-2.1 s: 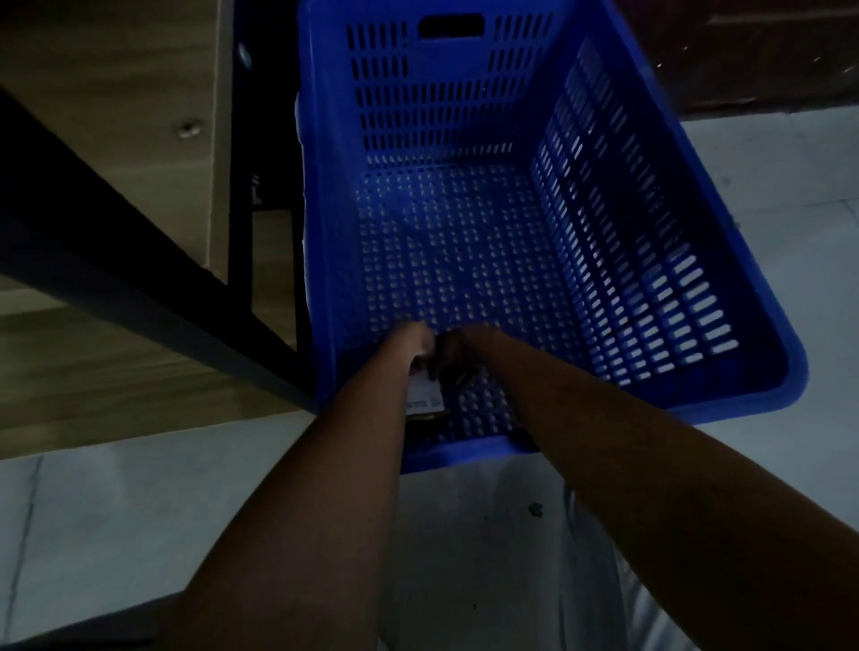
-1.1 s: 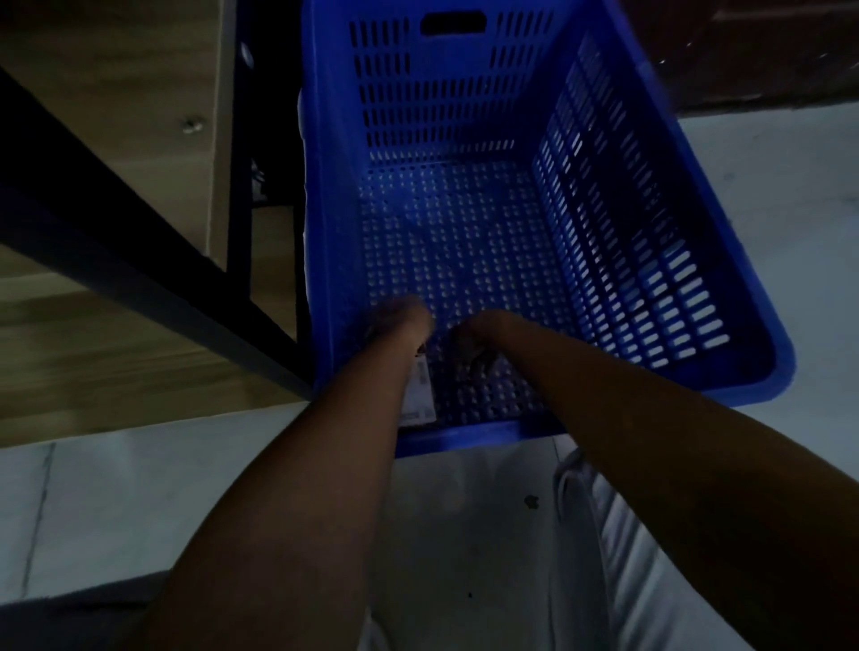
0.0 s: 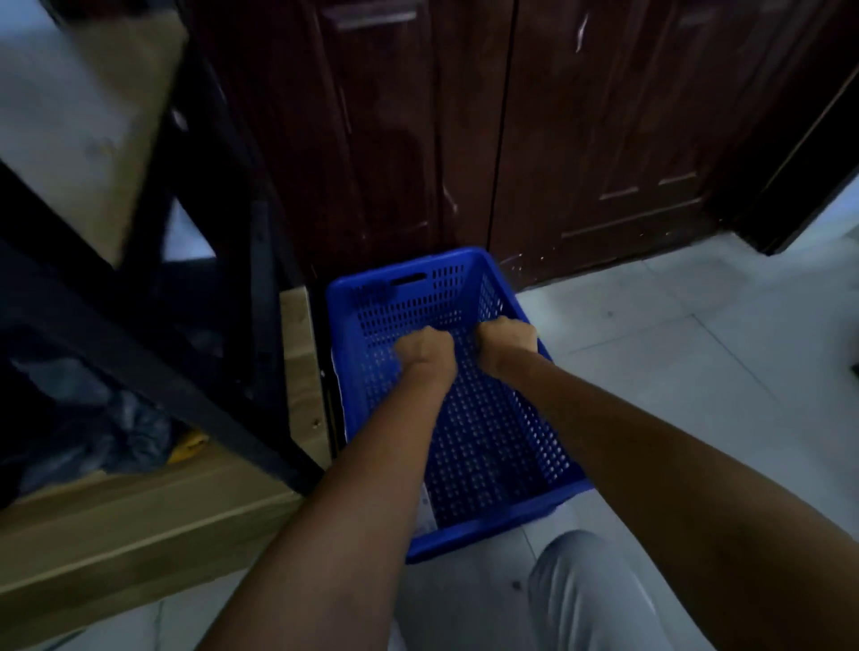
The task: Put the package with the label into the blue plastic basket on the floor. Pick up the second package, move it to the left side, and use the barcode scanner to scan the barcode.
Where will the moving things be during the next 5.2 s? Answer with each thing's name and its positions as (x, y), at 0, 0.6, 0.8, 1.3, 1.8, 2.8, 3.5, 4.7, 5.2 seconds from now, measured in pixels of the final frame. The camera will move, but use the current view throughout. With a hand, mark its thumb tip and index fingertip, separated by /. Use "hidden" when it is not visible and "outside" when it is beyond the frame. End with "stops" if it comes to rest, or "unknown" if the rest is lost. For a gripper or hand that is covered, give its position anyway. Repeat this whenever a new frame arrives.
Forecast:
left hand: (434, 355)/(432, 356) (460, 285)/(444, 305) (162, 398)/(195, 448) unknown
right hand: (488, 346)/(485, 345) (637, 236)/(609, 245) (617, 240)/(582, 273) unknown

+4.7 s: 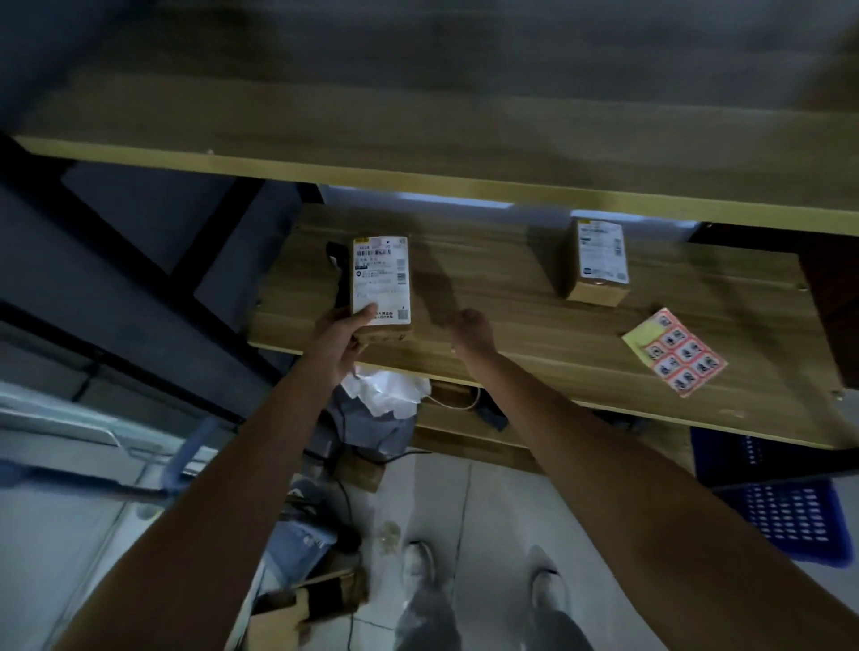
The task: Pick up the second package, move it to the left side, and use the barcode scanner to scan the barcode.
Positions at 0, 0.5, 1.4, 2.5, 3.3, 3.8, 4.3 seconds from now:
small cardboard package with white shipping label: (381, 283) (305, 279) (437, 289) (456, 294) (443, 290) (311, 279) (291, 294)
black corded barcode scanner: (341, 270) (363, 279) (499, 294) (478, 308) (476, 313) (395, 277) (350, 273)
left hand: (382, 310)/(380, 305) (307, 308)/(306, 302) (439, 315)/(424, 311) (460, 327)/(446, 315) (445, 310)/(426, 307) (321, 305)/(316, 303) (300, 322)/(293, 311)
right hand: (445, 318)/(443, 322) (351, 300)/(376, 284) (476, 314)/(483, 302) (456, 327)/(466, 325) (460, 329)/(481, 313) (392, 292)/(394, 286) (356, 280)/(361, 278)

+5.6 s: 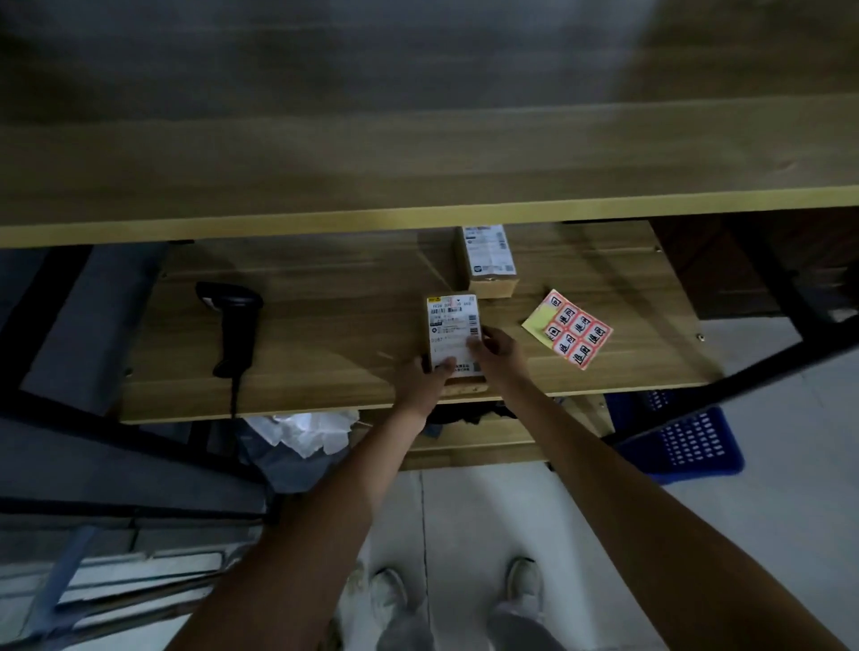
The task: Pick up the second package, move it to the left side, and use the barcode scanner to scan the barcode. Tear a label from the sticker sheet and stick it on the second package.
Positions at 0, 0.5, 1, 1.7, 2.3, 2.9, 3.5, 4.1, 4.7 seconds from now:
yellow sheet of red stickers: (568, 329) (568, 329) (565, 334) (562, 350) (560, 338) (574, 360) (589, 374) (593, 377) (585, 386)
single red-bordered sticker label: (554, 301) (554, 301) (554, 311) (567, 328) (566, 313) (577, 323) (593, 328) (602, 330) (603, 320)
left hand: (456, 359)/(448, 360) (453, 345)/(434, 352) (571, 354)/(553, 340) (556, 339)/(545, 323) (562, 325)/(555, 324) (587, 332)/(565, 329) (601, 342)/(585, 342) (598, 348)/(596, 349) (589, 355)/(581, 353)
right hand: (471, 337)/(469, 331) (491, 327)/(487, 331) (579, 360)/(573, 340) (592, 344)/(591, 334) (575, 330)/(585, 316) (605, 330)/(623, 318) (616, 325)/(611, 330) (622, 323)/(619, 328) (628, 305)/(617, 316)

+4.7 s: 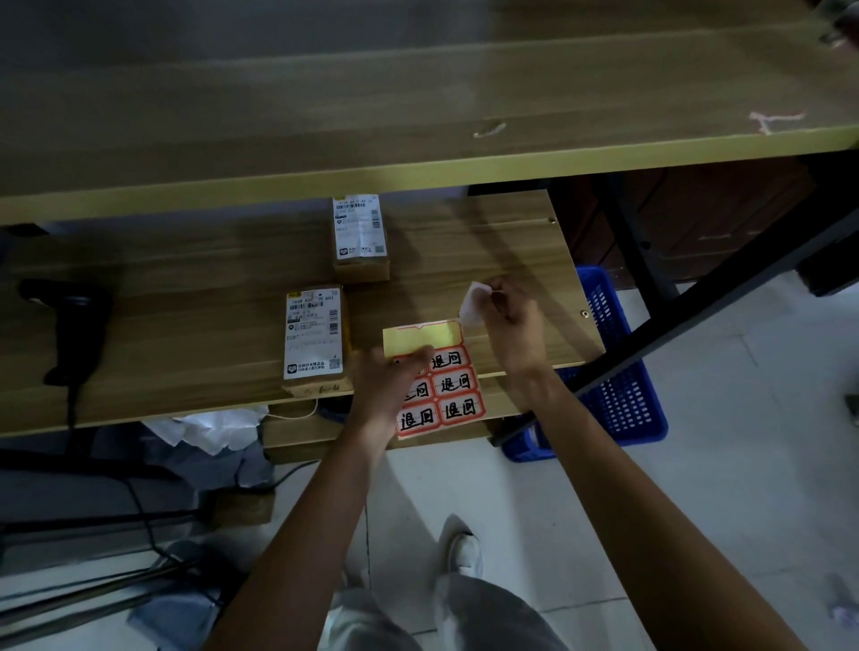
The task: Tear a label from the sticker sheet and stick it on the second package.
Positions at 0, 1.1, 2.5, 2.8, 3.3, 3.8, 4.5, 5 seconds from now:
yellow sheet of red stickers: (434, 377) (470, 299) stops
single red-bordered sticker label: (474, 302) (553, 331) (329, 326) (287, 330) (287, 306) (297, 283) (310, 293) (313, 293)
left hand: (432, 345)/(426, 342) (442, 288)/(441, 301) (335, 313)/(345, 324) (306, 324)/(320, 321) (292, 302)/(292, 297) (310, 282)/(308, 284) (304, 289)/(300, 289) (307, 292)/(303, 292)
right hand: (475, 288)/(472, 300) (548, 322)/(543, 335) (351, 326)/(358, 321) (301, 340)/(315, 327) (328, 306)/(323, 309) (322, 277)/(330, 299) (340, 287)/(342, 302) (341, 286)/(350, 298)

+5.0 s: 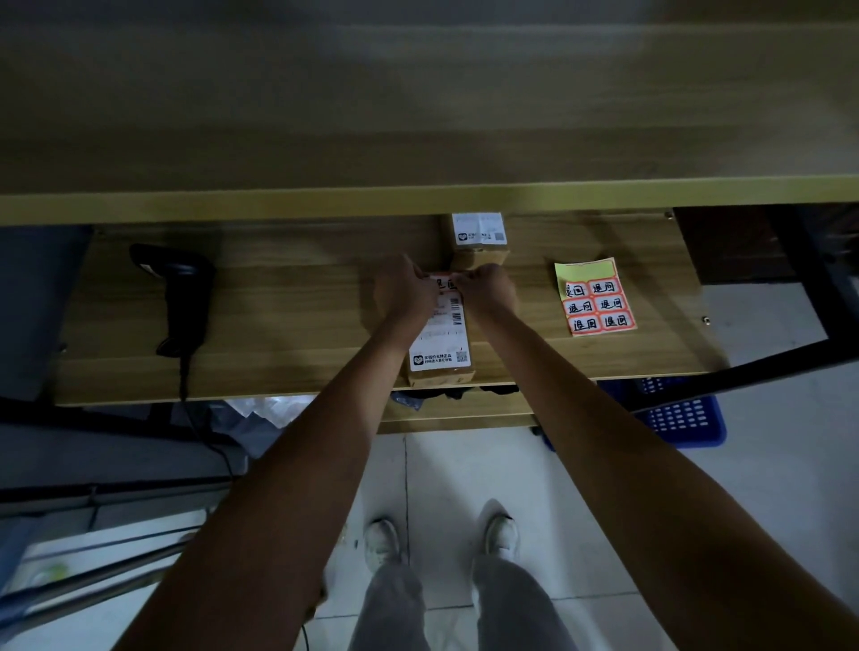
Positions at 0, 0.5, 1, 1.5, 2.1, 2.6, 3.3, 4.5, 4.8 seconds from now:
single red-bordered sticker label: (444, 283) (435, 285) (427, 306) stops
left hand: (425, 279)/(421, 279) (422, 284)/(395, 272) (415, 291)/(407, 298) (413, 291)/(406, 299) (406, 291)/(404, 295) (408, 288)/(404, 300) (402, 285)/(402, 299) (399, 292)/(402, 303) (407, 287)/(402, 299)
right hand: (455, 274)/(461, 287) (447, 277)/(448, 282) (436, 285)/(438, 292) (441, 290)/(443, 292) (438, 289)/(438, 298) (426, 291)/(441, 293) (433, 291)/(440, 300) (423, 293)/(440, 301) (452, 290)/(444, 305)

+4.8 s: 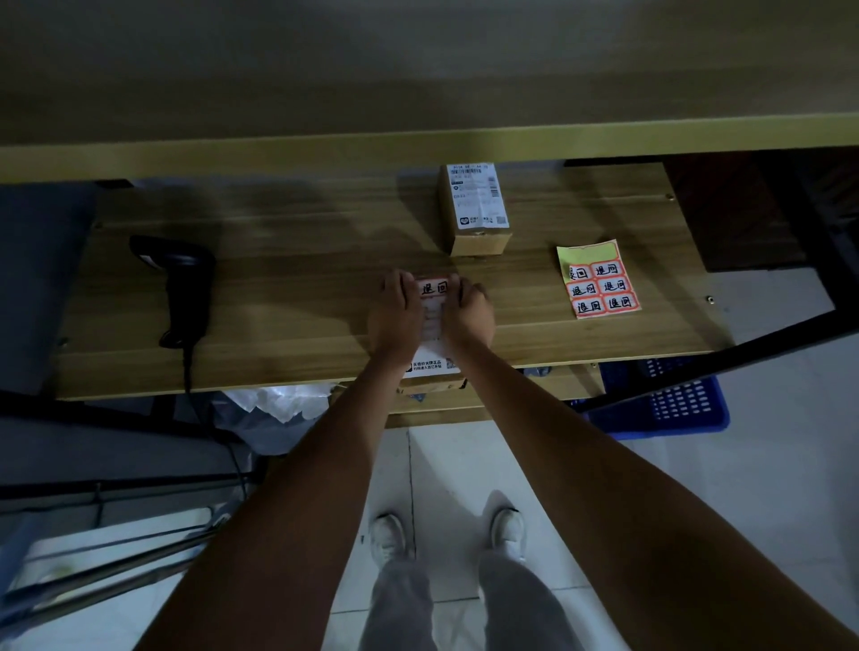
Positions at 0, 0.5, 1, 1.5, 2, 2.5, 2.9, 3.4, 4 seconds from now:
right hand: (455, 274)/(447, 291) (454, 273)/(446, 290) (446, 274)/(444, 285) (445, 274)/(443, 287) (430, 276)/(441, 289) (444, 272)/(443, 290) (443, 275)/(444, 285) (435, 277)/(443, 288) (458, 272)/(448, 293)

